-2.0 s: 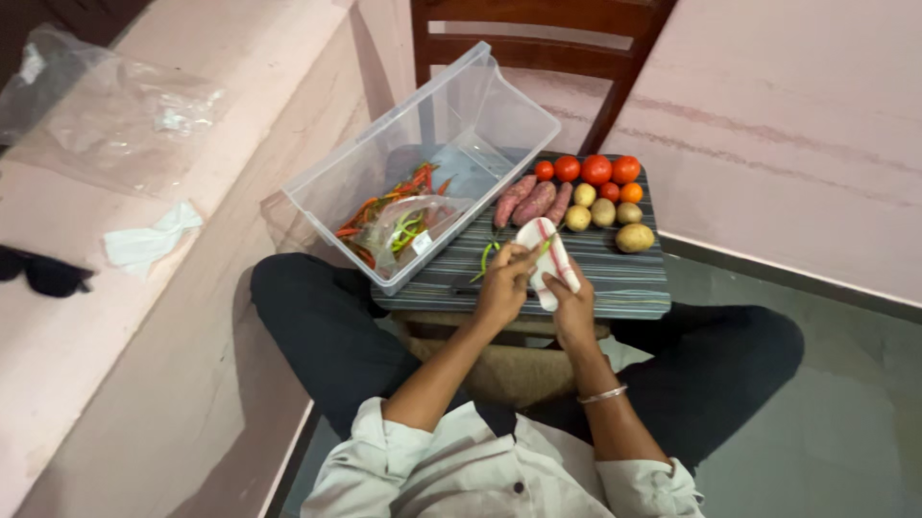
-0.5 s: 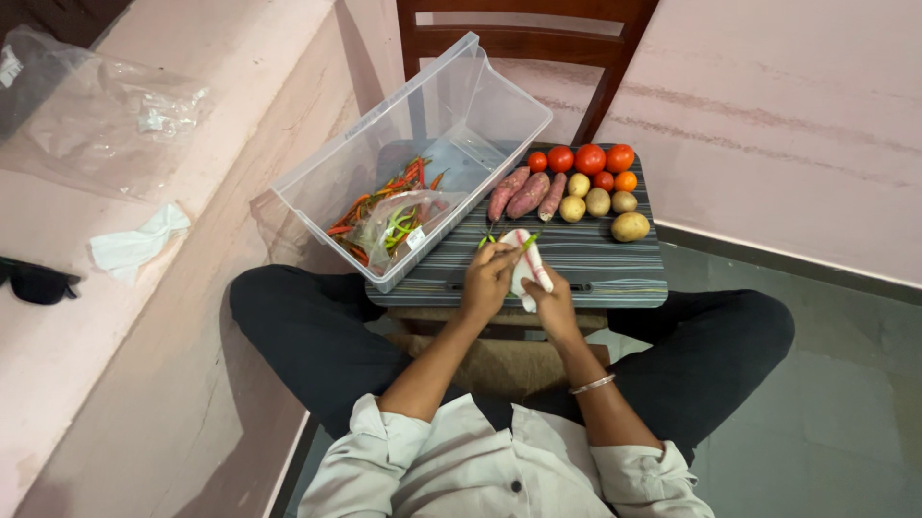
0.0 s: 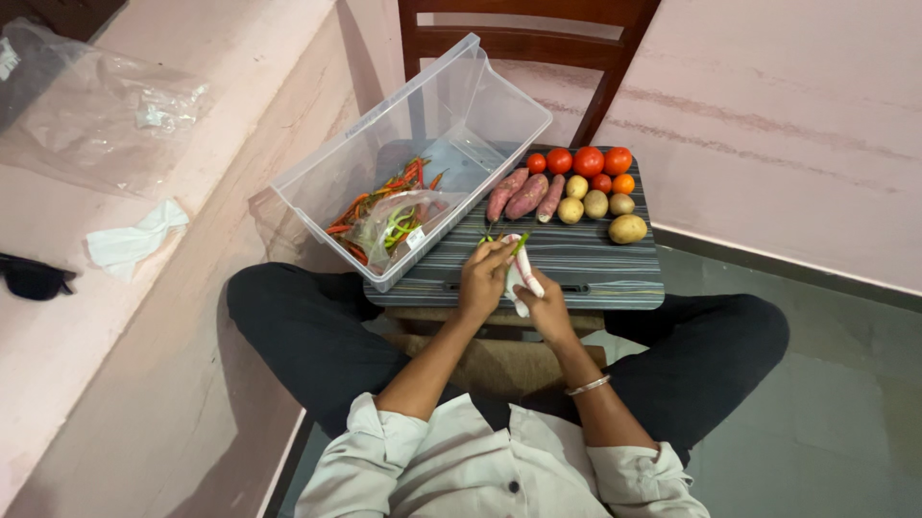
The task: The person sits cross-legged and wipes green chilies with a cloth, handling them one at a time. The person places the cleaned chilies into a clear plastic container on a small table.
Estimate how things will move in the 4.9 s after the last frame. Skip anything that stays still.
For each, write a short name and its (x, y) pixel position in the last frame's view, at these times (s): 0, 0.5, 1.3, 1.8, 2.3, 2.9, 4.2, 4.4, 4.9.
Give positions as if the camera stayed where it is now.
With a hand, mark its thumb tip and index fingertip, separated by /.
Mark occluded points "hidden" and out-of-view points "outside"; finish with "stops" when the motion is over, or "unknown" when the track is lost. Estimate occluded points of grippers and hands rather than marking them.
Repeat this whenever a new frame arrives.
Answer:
white cloth with red stripes: (521, 273) (525, 271) (527, 275) (524, 274) (535, 259) (536, 261) (532, 263) (526, 269) (525, 271)
right hand: (515, 289)/(513, 266) (520, 288)/(520, 263) (520, 287)/(519, 266) (518, 289)/(521, 258) (525, 284)/(531, 253) (527, 282)/(530, 256) (528, 285)/(532, 257) (521, 290)/(523, 262) (519, 289)/(523, 260)

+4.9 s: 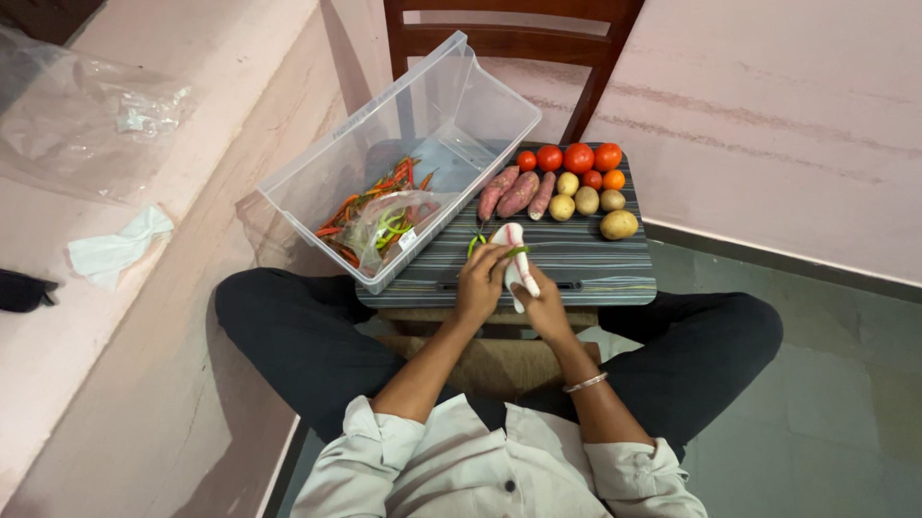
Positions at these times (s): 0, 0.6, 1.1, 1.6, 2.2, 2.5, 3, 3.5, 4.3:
white cloth with red stripes: (517, 268) (527, 262) (529, 264) (525, 268) (521, 270) (518, 266) (528, 255) (531, 254) (518, 263)
right hand: (512, 286)/(515, 257) (522, 281)/(525, 254) (525, 281)/(528, 253) (519, 285)/(521, 256) (516, 285)/(519, 254) (515, 284)/(519, 251) (523, 275)/(529, 242) (525, 275)/(530, 244) (515, 281)/(517, 250)

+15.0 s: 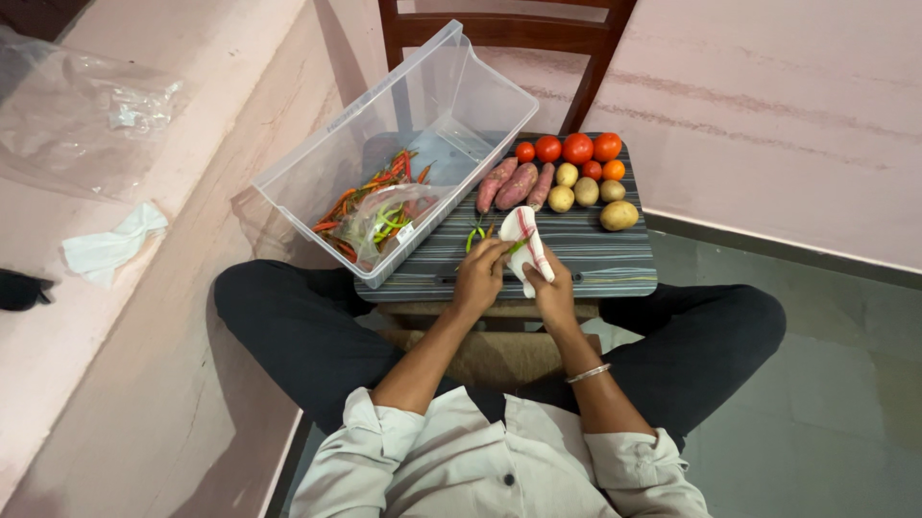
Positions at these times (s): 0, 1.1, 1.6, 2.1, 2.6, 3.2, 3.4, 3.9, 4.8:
white cloth with red stripes: (527, 249) (525, 250) (520, 272) (516, 269) (506, 284) (495, 291) stops
long green chili: (516, 246) (515, 249) (517, 253) (513, 254) (514, 281) (492, 257) stops
left hand: (505, 256)/(512, 241) (504, 258)/(510, 246) (511, 257)/(516, 245) (506, 267)/(514, 244) (510, 255)/(506, 250) (486, 242)/(480, 245) (482, 239)/(478, 242) (478, 234)/(472, 233) (458, 225)/(454, 227)
right hand: (524, 267)/(529, 240) (524, 268)/(527, 243) (516, 271)/(511, 262) (524, 260)/(510, 253) (512, 269)/(508, 262) (496, 272)/(498, 275) (496, 271)/(499, 276) (498, 269)/(497, 266) (498, 279)/(502, 277)

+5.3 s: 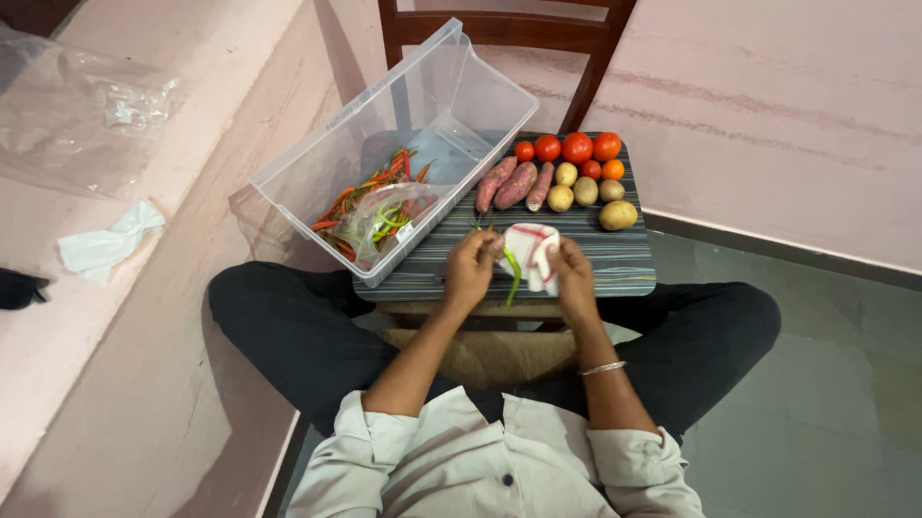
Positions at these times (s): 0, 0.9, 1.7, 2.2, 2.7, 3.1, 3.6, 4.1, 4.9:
white cloth with red stripes: (532, 256) (503, 283) (489, 288) (498, 283) (495, 282) (495, 290) (505, 291) (501, 291) (525, 261)
long green chili: (514, 275) (508, 282) (485, 249) (501, 246) (495, 246) (489, 249) (491, 246) (486, 248) (492, 242)
left hand: (499, 241)/(499, 241) (507, 253)/(504, 255) (466, 233)/(463, 234) (486, 239)/(485, 232) (479, 237)/(477, 235) (469, 235)/(468, 230) (471, 234)/(470, 227) (465, 226)/(461, 222) (467, 225)/(457, 220)
right hand: (550, 245)/(539, 243) (506, 267)/(507, 260) (493, 273)/(493, 267) (507, 266)/(505, 260) (501, 265)/(503, 260) (501, 271)/(505, 271) (510, 272)/(511, 272) (503, 279)/(505, 273) (539, 252)/(533, 243)

